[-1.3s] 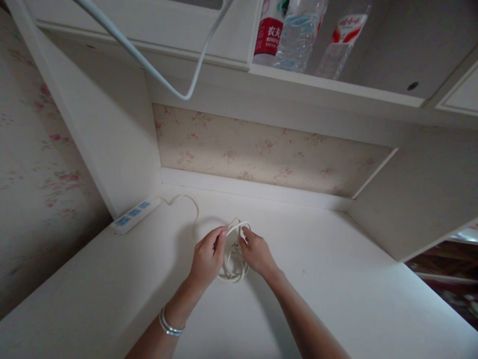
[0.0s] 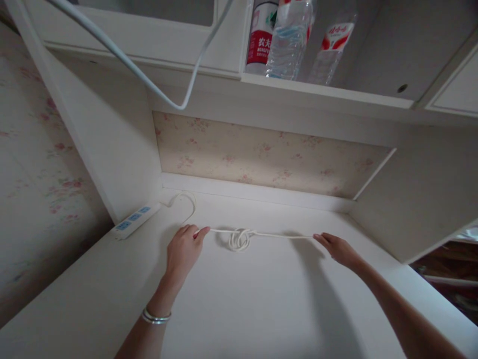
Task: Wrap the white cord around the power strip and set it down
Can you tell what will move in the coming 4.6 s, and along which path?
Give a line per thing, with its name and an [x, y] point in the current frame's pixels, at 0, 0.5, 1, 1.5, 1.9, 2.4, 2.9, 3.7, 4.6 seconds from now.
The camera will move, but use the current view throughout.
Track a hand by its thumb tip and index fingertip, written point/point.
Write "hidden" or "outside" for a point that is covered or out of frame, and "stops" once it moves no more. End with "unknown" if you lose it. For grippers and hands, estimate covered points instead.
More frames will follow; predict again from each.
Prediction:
white power cord with plug: [239, 238] [229, 227] [226, 226] [224, 231] [224, 231] [241, 239] [246, 240] [241, 234] [239, 240]
left hand: [208, 228]/[200, 238] [208, 217]/[214, 224] [218, 224]/[220, 227] [222, 228]/[224, 221] [230, 250]/[235, 240] [240, 259]/[243, 264] [237, 249]/[247, 238] [233, 242]/[237, 234] [228, 238]/[234, 230]
right hand: [315, 235]/[320, 246] [307, 261]/[301, 268] [262, 248]/[266, 267] [239, 250]/[241, 255] [234, 221]/[231, 242] [237, 212]/[242, 229] [249, 228]/[258, 243] [239, 233]/[237, 226] [257, 241]/[256, 254]

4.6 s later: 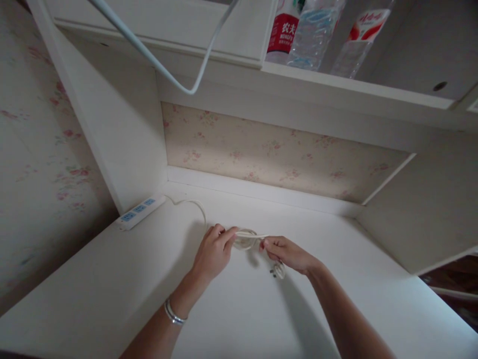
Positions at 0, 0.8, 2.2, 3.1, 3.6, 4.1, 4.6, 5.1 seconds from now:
white power cord with plug: [245, 239] [278, 238] [250, 253] [242, 240] [243, 248] [263, 239] [269, 244] [277, 240]
left hand: [234, 237]/[240, 229] [215, 237]/[216, 241] [245, 230]/[255, 241] [241, 233]/[244, 233] [245, 242]/[248, 236] [232, 228]/[227, 234] [231, 224]/[222, 228] [242, 220]/[241, 226]

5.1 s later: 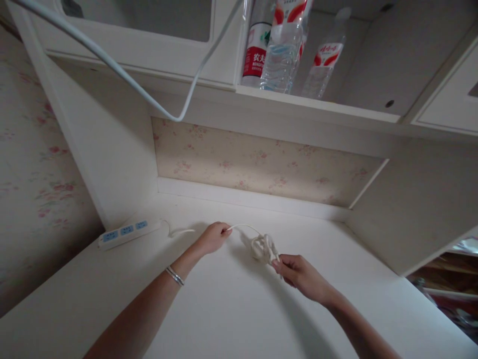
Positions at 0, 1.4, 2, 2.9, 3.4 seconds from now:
white power cord with plug: [263, 247] [236, 267] [238, 272] [229, 260] [223, 263]
left hand: [230, 229]/[230, 236] [225, 256]/[220, 249] [228, 258]/[239, 253] [224, 248]/[229, 240] [221, 245]/[222, 247]
right hand: [273, 264]/[284, 278] [242, 232]/[241, 244] [241, 239]/[242, 249] [230, 251]/[230, 243] [236, 250]/[235, 251]

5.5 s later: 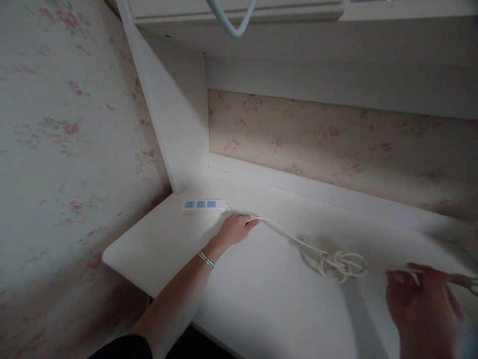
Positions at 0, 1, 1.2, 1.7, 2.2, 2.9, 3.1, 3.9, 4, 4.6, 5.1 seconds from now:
white power cord with plug: [338, 264] [252, 267] [251, 265] [253, 261] [256, 262] [266, 254] [273, 254] [288, 280] [289, 275] [317, 255] [309, 248]
left hand: [259, 221]/[251, 229] [275, 239]/[278, 237] [270, 234]/[271, 219] [264, 227]/[266, 212] [271, 235]/[275, 239] [261, 220]/[250, 229] [255, 214]/[246, 224] [265, 222]/[255, 231] [265, 225]/[256, 232] [259, 231]/[257, 233] [265, 229]/[259, 236]

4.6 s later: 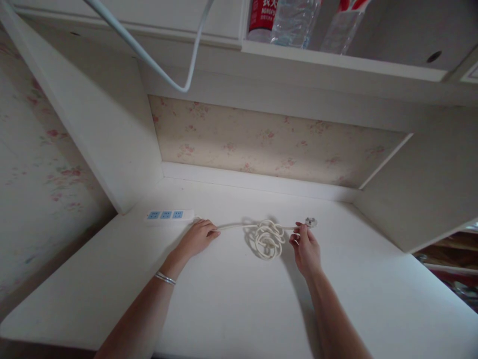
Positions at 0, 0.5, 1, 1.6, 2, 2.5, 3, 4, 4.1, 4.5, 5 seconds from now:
white power strip with blue sockets: [168, 216] [168, 216] [168, 216] [168, 216] [178, 226] [180, 219] [176, 207] [160, 209] stops
white power cord with plug: [267, 239] [261, 236] [234, 239] [228, 240] [231, 237] [235, 219] [238, 211] [233, 201] stops
left hand: [220, 233]/[219, 235] [225, 229]/[221, 237] [234, 232]/[232, 221] [227, 235]/[230, 223] [179, 231]/[187, 221] [178, 225]/[178, 218] [181, 211]/[176, 207] [204, 216]/[207, 215] [223, 227]/[226, 227] [239, 243]/[238, 253] [239, 244]/[238, 254]
right hand: [303, 227]/[295, 224] [285, 230]/[281, 232] [241, 232]/[242, 243] [232, 230]/[234, 240] [227, 241]/[231, 251] [242, 230]/[239, 230] [262, 209]/[256, 213] [237, 230]/[233, 231] [227, 243]/[222, 244] [227, 258]/[216, 254] [226, 260]/[215, 254]

